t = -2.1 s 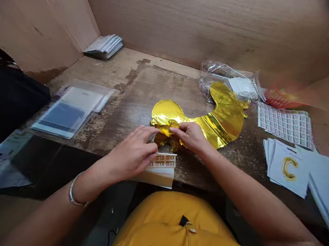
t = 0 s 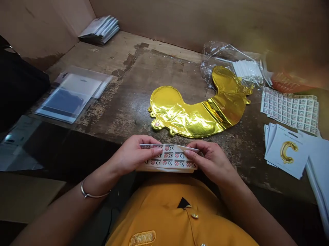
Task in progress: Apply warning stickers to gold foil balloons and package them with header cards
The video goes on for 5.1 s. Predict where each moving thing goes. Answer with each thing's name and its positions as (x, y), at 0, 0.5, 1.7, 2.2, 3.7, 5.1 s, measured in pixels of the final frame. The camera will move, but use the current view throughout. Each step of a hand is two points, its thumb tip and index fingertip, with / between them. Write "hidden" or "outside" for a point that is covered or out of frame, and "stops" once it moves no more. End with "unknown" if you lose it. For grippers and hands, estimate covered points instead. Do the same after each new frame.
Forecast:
white CE warning sticker sheet: (167, 159) (164, 163) (161, 161) (167, 160) (170, 159) (162, 151)
left hand: (164, 150)/(162, 148) (165, 152)/(167, 152) (164, 152)/(165, 151) (168, 153)/(166, 155) (167, 150)/(165, 153) (155, 141)/(157, 142)
right hand: (185, 151)/(185, 157) (176, 149)/(173, 148) (175, 149)/(171, 150) (176, 151)/(175, 154) (192, 135)/(191, 137) (167, 117)/(166, 122)

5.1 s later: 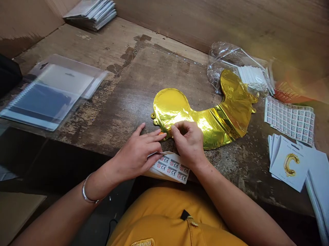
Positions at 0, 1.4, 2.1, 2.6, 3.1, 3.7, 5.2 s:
white CE warning sticker sheet: (169, 168) (169, 168) (164, 169) (135, 151) (113, 113) (102, 109) (102, 109)
left hand: (159, 155)/(161, 155) (161, 154)/(161, 156) (157, 150)/(158, 152) (138, 125)/(137, 123) (150, 113)/(150, 111) (172, 127)/(171, 128) (168, 126)/(167, 127)
right hand: (173, 126)/(172, 131) (182, 136)/(180, 134) (193, 132)/(191, 134) (187, 139)/(182, 140) (181, 142)/(174, 139) (180, 142)/(174, 139) (173, 131)/(173, 132)

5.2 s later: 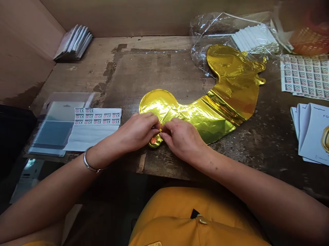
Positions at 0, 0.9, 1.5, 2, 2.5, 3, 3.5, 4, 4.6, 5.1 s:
gold foil letter balloon: (196, 119) (189, 121) (189, 120) (189, 120) (189, 120) (189, 120) (194, 123) (178, 120) (202, 117) (183, 111)
left hand: (157, 129)/(156, 130) (148, 146)/(155, 140) (151, 151)/(158, 141) (150, 152)/(158, 142) (150, 153)/(159, 142) (151, 150)/(157, 142) (153, 141)/(153, 142) (157, 130)/(156, 133) (168, 115)/(159, 124) (158, 123)/(147, 72)
right hand: (162, 133)/(163, 134) (158, 133)/(159, 138) (161, 130)/(162, 137) (160, 132)/(161, 138) (163, 128)/(165, 124) (166, 146)/(161, 132) (166, 145)/(162, 132) (164, 146)/(162, 136) (162, 126)/(163, 124) (177, 100)/(176, 103)

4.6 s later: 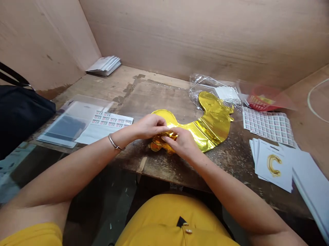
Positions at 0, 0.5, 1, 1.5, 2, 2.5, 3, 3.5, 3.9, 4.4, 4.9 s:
white CE warning sticker sheet: (104, 128) (104, 128) (104, 128) (104, 128) (107, 131) (119, 162) (176, 178) (173, 178) (172, 178) stops
gold foil letter balloon: (193, 134) (181, 128) (195, 112) (213, 109) (215, 115) stops
left hand: (172, 128)/(163, 134) (161, 134)/(162, 99) (175, 128)/(179, 113) (171, 141)/(175, 132) (101, 118)/(98, 112) (116, 159)/(111, 157) (172, 171)/(170, 171) (173, 167)/(177, 171) (172, 164)/(173, 176) (172, 164)/(174, 173) (170, 162)/(175, 169)
right hand: (164, 136)/(164, 136) (179, 120)/(177, 122) (207, 120)/(206, 120) (211, 118)/(211, 114) (191, 152)/(189, 151) unknown

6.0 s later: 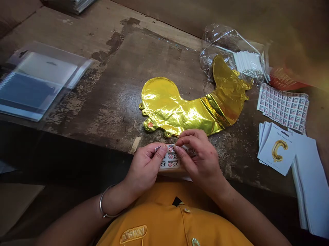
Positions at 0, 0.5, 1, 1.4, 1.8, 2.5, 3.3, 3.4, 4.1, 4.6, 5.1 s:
white CE warning sticker sheet: (171, 160) (174, 161) (163, 158) (163, 158) (163, 158) (162, 156) (161, 156) (161, 158) (163, 160) (160, 160) (175, 163)
gold foil letter balloon: (189, 115) (189, 115) (189, 115) (189, 115) (189, 115) (189, 115) (199, 109) (199, 110) (201, 112) (235, 79) (229, 90)
left hand: (170, 145)/(174, 151) (164, 147)/(167, 154) (152, 142)/(154, 141) (152, 142)/(155, 141) (152, 142)/(154, 142) (151, 141)/(155, 139) (151, 137)/(152, 136) (155, 137)/(155, 137) (163, 137)/(164, 136) (161, 135)/(160, 138) (162, 139)/(159, 148)
right hand: (179, 146)/(177, 147) (191, 145)/(189, 146) (161, 114)/(163, 119) (160, 117)/(160, 122) (159, 117)/(159, 123) (169, 114)/(170, 108) (162, 111)/(169, 120) (163, 106)/(170, 120) (167, 117)/(168, 116) (246, 83)/(246, 84) (188, 136)/(186, 126)

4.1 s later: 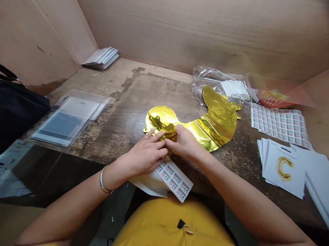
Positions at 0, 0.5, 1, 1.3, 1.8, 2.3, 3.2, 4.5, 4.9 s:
white CE warning sticker sheet: (164, 180) (162, 179) (173, 180) (173, 181) (163, 179) (161, 177) stops
gold foil letter balloon: (195, 133) (223, 104) (218, 114) stops
left hand: (164, 157)/(165, 156) (162, 155)/(162, 158) (162, 159)/(160, 167) (161, 167)/(157, 170) (162, 168)/(166, 169) (161, 166)/(164, 170) (160, 168)/(163, 171) (158, 163)/(162, 174) (158, 164)/(161, 173)
right hand: (167, 139)/(167, 138) (233, 107)/(232, 107) (182, 156)/(180, 147) (180, 164)/(181, 168) (165, 165)/(162, 162) (166, 168)/(161, 164) (165, 166)/(160, 166) (164, 165)/(161, 168) (163, 164)/(162, 158)

